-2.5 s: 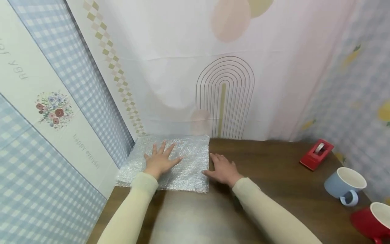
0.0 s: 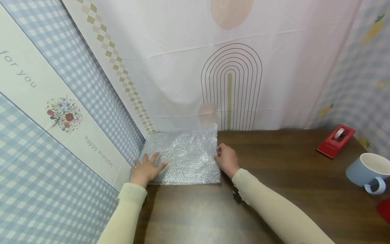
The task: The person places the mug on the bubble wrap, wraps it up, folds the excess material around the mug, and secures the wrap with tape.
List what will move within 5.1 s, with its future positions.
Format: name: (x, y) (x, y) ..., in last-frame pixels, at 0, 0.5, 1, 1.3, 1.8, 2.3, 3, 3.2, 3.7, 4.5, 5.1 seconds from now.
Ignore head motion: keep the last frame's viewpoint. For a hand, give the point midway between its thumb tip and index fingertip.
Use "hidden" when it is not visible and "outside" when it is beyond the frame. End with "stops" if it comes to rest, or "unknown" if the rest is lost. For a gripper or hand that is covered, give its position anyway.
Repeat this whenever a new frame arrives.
clear bubble wrap sheet: (180, 157) (181, 157) (191, 156) (201, 157) (213, 159) (220, 156) (235, 157) (237, 157) (242, 156) (251, 155) (253, 156)
right hand: (218, 153) (219, 146) (231, 145) (242, 146) (256, 149) (265, 150) (281, 153) (285, 154) (292, 155) (303, 156) (288, 148)

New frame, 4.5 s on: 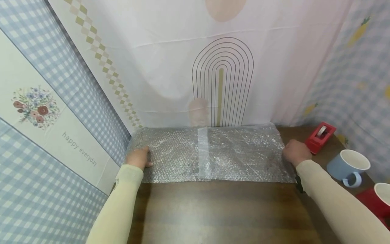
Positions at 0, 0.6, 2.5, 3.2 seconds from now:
left hand: (152, 158) (153, 158) (161, 151) (211, 152)
right hand: (290, 153) (276, 145) (254, 158) (253, 159)

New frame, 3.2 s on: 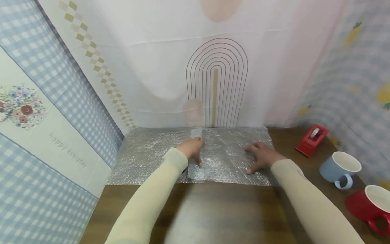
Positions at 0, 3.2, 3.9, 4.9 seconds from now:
light blue mug: (339, 169) hidden (309, 157) (280, 147)

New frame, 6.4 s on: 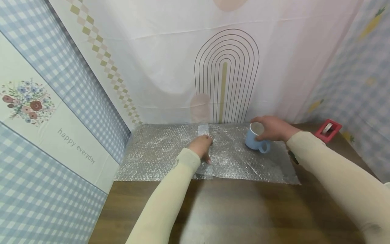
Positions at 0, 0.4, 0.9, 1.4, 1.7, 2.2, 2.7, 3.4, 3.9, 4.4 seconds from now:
light blue mug: (257, 138) (250, 137) (245, 138) stops
right hand: (255, 131) (248, 132) (242, 132) (241, 132) (241, 133) (241, 133) (272, 123) (278, 125) (266, 119) (248, 125)

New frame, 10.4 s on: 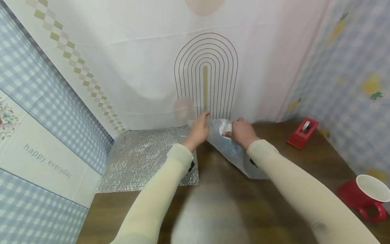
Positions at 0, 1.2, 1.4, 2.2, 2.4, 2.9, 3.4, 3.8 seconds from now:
clear bubble wrap sheet: hidden (225, 145) (226, 146) (234, 149) stops

